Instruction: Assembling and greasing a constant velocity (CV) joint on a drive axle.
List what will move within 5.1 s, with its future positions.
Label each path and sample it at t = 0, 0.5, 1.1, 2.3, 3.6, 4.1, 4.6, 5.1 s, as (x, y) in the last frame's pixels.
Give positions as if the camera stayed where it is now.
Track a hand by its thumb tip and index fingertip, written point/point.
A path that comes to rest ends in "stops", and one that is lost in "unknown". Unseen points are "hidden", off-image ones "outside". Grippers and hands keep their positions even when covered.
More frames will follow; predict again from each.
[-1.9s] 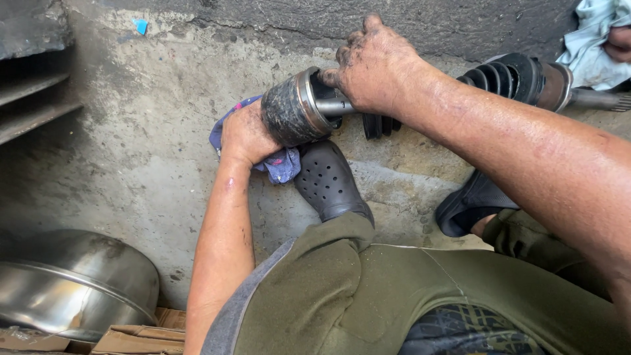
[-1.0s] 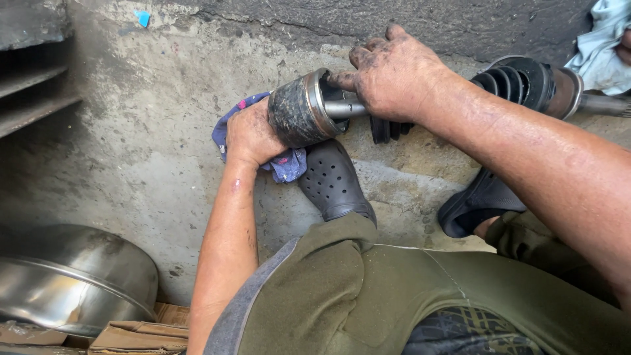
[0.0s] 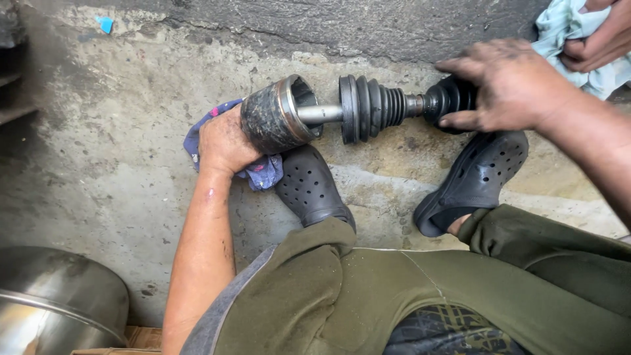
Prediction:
drive axle with CV joints and black boots: (401, 106) (397, 108) (416, 164) (403, 157) (375, 181) (420, 188) (410, 177) (392, 182)
purple patterned rag: (248, 166) (248, 167) (251, 214) (244, 229) (245, 235) (247, 238) (250, 227) (252, 229)
left hand: (276, 136)/(264, 105) (275, 141)/(262, 110) (280, 201)/(274, 177) (270, 221)/(270, 196) (260, 229)/(259, 213) (260, 222)/(258, 206) (270, 213)/(266, 193) (271, 207)/(266, 189)
right hand: (445, 127)/(442, 65) (409, 124)/(407, 90) (440, 185)/(437, 154) (483, 178)/(483, 163) (396, 175)/(396, 164) unknown

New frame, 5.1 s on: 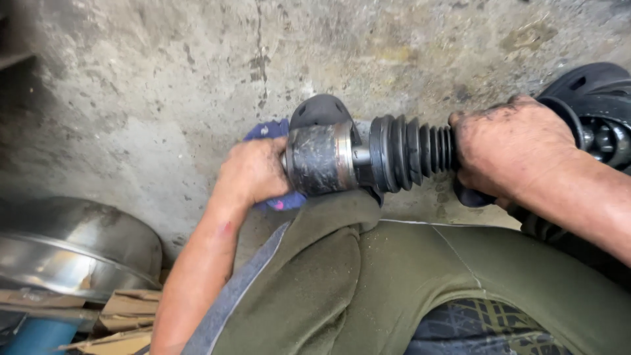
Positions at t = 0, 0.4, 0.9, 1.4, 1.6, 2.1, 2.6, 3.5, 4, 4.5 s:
drive axle with CV joints and black boots: (446, 149) (436, 151) (475, 150) (469, 146) (460, 150) (455, 137) (442, 140) (437, 150) (439, 138) (391, 116)
purple patterned rag: (276, 197) (274, 199) (273, 196) (278, 188) (275, 195) (275, 183) (274, 177) (276, 178) (273, 182) (258, 179)
left hand: (297, 174)/(291, 152) (298, 179)/(293, 150) (282, 178)/(274, 151) (279, 174)/(270, 147) (281, 170)/(271, 141) (291, 166)/(281, 137) (293, 158)/(283, 132) (294, 155)/(286, 127) (279, 163)/(267, 134) (267, 151)/(254, 125)
right hand: (475, 170)/(477, 138) (464, 163)/(461, 138) (500, 168)/(494, 135) (494, 166)/(486, 133) (487, 170)/(479, 136) (486, 158)/(481, 125) (475, 149)/(478, 129) (473, 150)/(476, 139) (473, 135)/(474, 124) (416, 123)/(414, 102)

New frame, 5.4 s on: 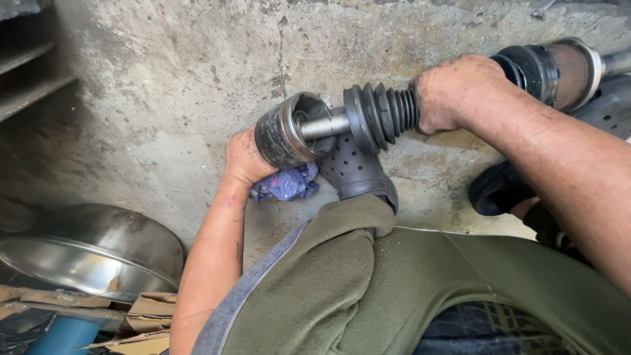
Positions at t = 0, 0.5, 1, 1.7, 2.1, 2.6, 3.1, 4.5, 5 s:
drive axle with CV joints and black boots: (410, 109) (412, 106) (413, 107) (411, 105) (411, 105) (413, 104) (430, 108) (424, 114) (427, 149)
purple patterned rag: (286, 182) (288, 182) (289, 183) (286, 181) (286, 183) (285, 182) (273, 186) (262, 178) (263, 170)
left hand: (291, 158)/(280, 125) (279, 173)/(270, 147) (278, 174)/(270, 150) (278, 173)/(272, 151) (277, 152)/(272, 130) (276, 147)/(272, 127) (271, 154)/(256, 128) (274, 150)/(250, 128) (263, 148)/(249, 132)
right hand: (435, 121)/(428, 104) (441, 121)/(435, 105) (440, 124)/(433, 104) (440, 123)/(433, 102) (439, 120)/(434, 104) (440, 120)/(432, 101) (453, 125)/(435, 92) (436, 128)/(436, 101) (453, 149)/(448, 127)

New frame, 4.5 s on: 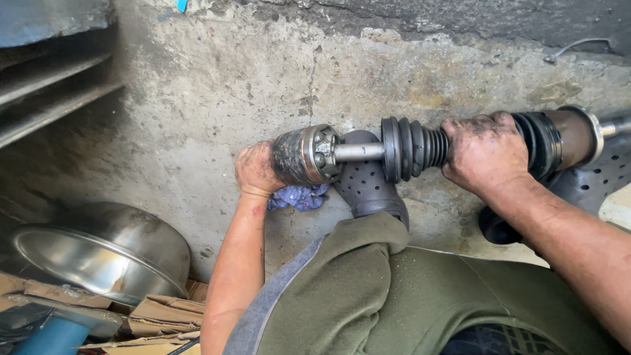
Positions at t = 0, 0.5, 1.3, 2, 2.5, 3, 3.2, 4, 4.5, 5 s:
drive axle with CV joints and black boots: (439, 147) (440, 179) (438, 159) (431, 159) (430, 142) (457, 99) (461, 105) (450, 108) stops
purple patterned rag: (296, 196) (296, 184) (278, 152) stops
left hand: (297, 167)/(277, 146) (286, 164)/(275, 149) (271, 138)/(276, 125) (282, 141)/(273, 127) (271, 139)/(277, 117) (277, 115)/(275, 89) (276, 114)/(278, 89) (269, 105)/(270, 88) (269, 105)/(267, 88) (272, 101)/(268, 87)
right hand: (450, 161)/(451, 138) (465, 182)/(461, 162) (452, 177)/(449, 153) (441, 175)/(450, 150) (387, 174)/(382, 94) (360, 156)/(351, 105) (354, 165)/(362, 119) (342, 161)/(347, 114) (346, 163)/(348, 118) (339, 163)/(338, 128)

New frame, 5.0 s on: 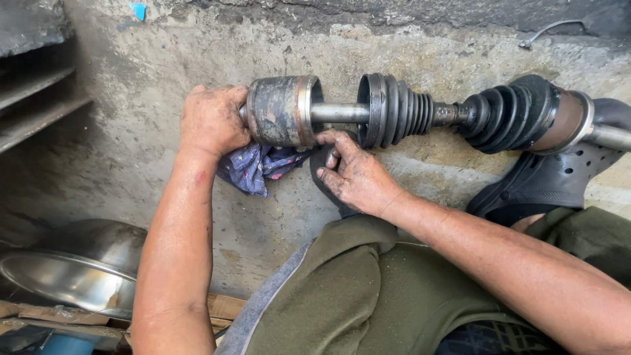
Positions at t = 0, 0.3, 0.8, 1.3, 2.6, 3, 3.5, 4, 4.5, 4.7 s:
right hand: (322, 176)/(319, 141) (323, 177)/(321, 136) (332, 178)/(339, 126) (329, 174)/(327, 126) (359, 48)/(301, 88) (382, 29)/(331, 59) (353, 16)/(302, 83) outside/(382, 2) (346, 179)/(341, 120) (336, 177)/(329, 121)

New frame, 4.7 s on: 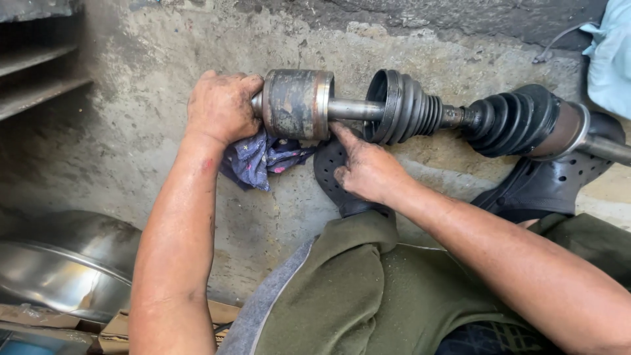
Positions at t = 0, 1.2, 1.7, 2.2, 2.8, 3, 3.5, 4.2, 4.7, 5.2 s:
drive axle with CV joints and black boots: (434, 114) (421, 127) (418, 124) (503, 21) stops
purple patterned rag: (261, 159) (261, 159) (261, 159) (261, 159) (298, 164) (315, 176) (276, 158) (335, 161) (332, 159) (329, 157)
left hand: (256, 111)/(257, 95) (229, 131)/(233, 112) (225, 124)/(226, 108) (259, 145)/(198, 116) (292, 158)/(304, 148) (308, 159)/(318, 158) (285, 143)/(281, 147) (383, 171)/(378, 139) (381, 169)/(375, 142) (377, 165)/(373, 137)
right hand: (341, 173)/(338, 119) (360, 184)/(354, 147) (357, 184)/(349, 153) (354, 192)/(347, 151) (322, 217)/(297, 178) (345, 211)/(314, 178) (591, 262)/(553, 236) outside/(554, 12) (609, 18)/(588, 28) outside

